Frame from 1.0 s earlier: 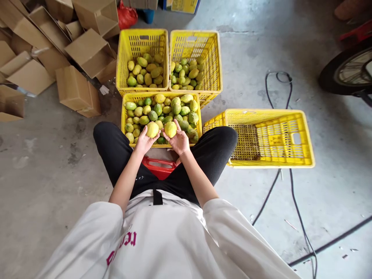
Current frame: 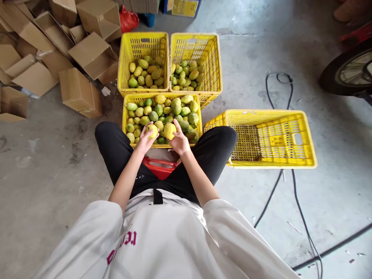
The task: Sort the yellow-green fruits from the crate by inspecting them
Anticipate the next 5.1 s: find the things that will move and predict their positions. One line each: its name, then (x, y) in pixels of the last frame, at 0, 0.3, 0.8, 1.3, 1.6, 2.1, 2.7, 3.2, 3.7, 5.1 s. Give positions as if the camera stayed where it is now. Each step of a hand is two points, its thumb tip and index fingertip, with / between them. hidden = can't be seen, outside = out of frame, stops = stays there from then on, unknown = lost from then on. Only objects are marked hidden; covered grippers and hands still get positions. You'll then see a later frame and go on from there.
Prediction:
left hand: (154, 129)/(150, 119) (147, 126)/(150, 121) (155, 130)/(151, 124) (147, 128)/(150, 123) (147, 126)/(147, 121) (147, 127)/(151, 123) (150, 128)/(153, 125) (153, 128)/(155, 126) (157, 129)/(153, 129) (156, 129)/(154, 127)
right hand: (173, 132)/(172, 119) (169, 130)/(170, 124) (173, 128)/(173, 122) (178, 129)/(175, 124) (175, 128)/(171, 121) (178, 129)/(178, 126) (174, 127)/(173, 125) (169, 130)/(172, 124) (170, 128)/(171, 125) (174, 126)/(176, 123)

